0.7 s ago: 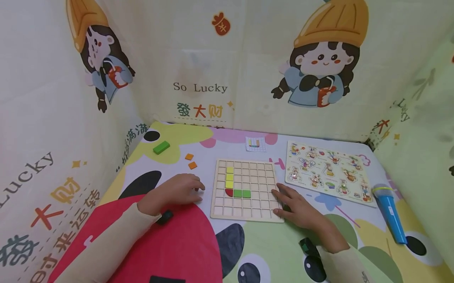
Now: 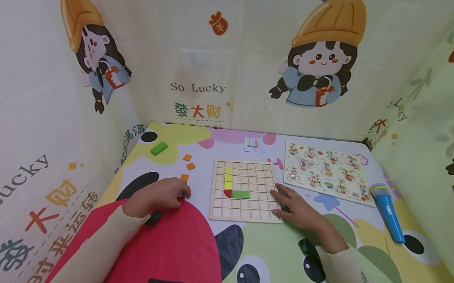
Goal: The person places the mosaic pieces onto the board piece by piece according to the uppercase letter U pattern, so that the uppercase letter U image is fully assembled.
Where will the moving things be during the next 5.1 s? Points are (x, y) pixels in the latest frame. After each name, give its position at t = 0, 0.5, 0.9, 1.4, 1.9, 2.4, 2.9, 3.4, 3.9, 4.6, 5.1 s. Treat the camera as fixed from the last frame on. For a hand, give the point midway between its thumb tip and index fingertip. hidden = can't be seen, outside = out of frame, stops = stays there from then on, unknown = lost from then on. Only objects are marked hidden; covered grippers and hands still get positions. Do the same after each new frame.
red quarter-circle mosaic piece: (181, 199) (187, 204) (194, 197) (194, 198) (195, 197) (195, 194) (208, 189) (224, 190) (234, 191) (251, 191) (255, 194)
left hand: (181, 204) (181, 205) (188, 203) (192, 201) (195, 202) (194, 199) (209, 194) (224, 194) (235, 195) (252, 196) (256, 199)

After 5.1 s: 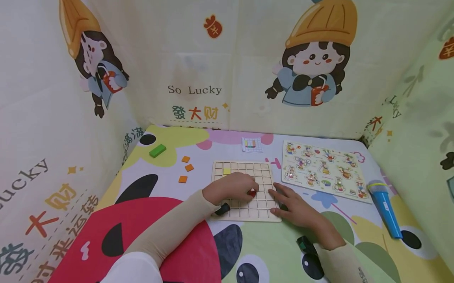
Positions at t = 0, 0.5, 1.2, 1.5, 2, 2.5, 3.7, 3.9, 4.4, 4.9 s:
orange square mosaic piece: (182, 179) (182, 179) (182, 179) (182, 179) hidden hidden (183, 178) (184, 178) (196, 177) (212, 176)
left hand: (254, 198) (254, 198) (249, 197) (236, 191) (212, 184) (193, 181) (183, 183) (185, 183) (197, 182) (213, 180)

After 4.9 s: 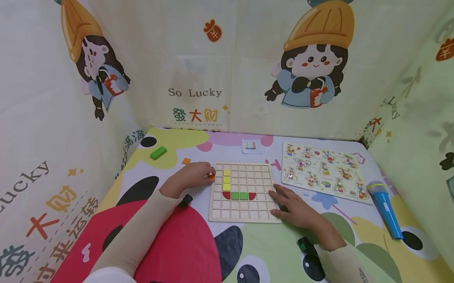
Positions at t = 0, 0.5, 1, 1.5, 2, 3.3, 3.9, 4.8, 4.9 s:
orange square mosaic piece: (212, 178) (226, 178) (239, 179) (248, 183) (252, 187) stops
left hand: (213, 181) (227, 182) (242, 184) (250, 188) (255, 190) (236, 184) (210, 179) (189, 172) (190, 173)

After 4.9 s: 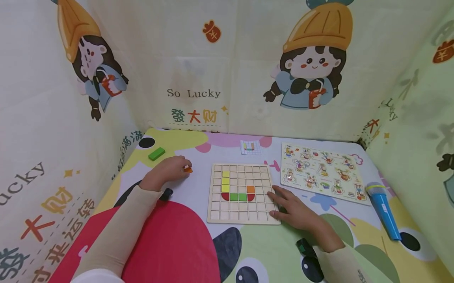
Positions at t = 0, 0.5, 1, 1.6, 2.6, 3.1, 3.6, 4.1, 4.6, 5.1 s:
orange square mosaic piece: (188, 170) (189, 169) (193, 170) (214, 169) (214, 168) (227, 169) (238, 172) (247, 177) (250, 179) (251, 180)
left hand: (188, 174) (188, 173) (192, 173) (215, 173) (214, 173) (228, 174) (239, 177) (249, 182) (253, 183) (255, 185)

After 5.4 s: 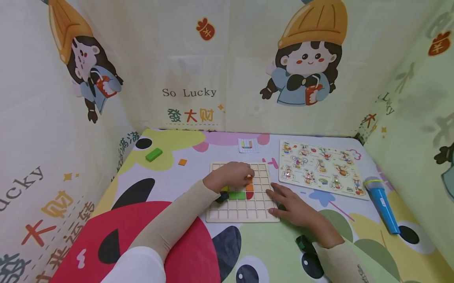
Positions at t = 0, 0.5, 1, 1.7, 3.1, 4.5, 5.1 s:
orange square mosaic piece: (182, 162) (182, 162) (182, 162) (182, 162) (183, 164) (209, 165) (221, 165)
left hand: (253, 183) (238, 175) (211, 168) (188, 165) (182, 168) (209, 168) (223, 170)

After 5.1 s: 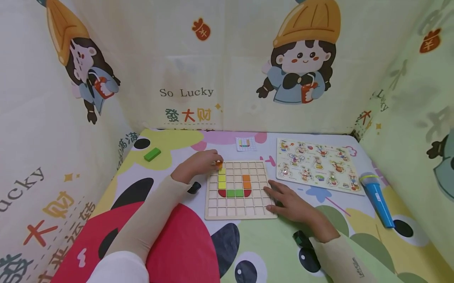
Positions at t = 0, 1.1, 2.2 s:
orange square mosaic piece: (219, 164) (243, 166) (245, 170)
left hand: (220, 168) (245, 171) (246, 173)

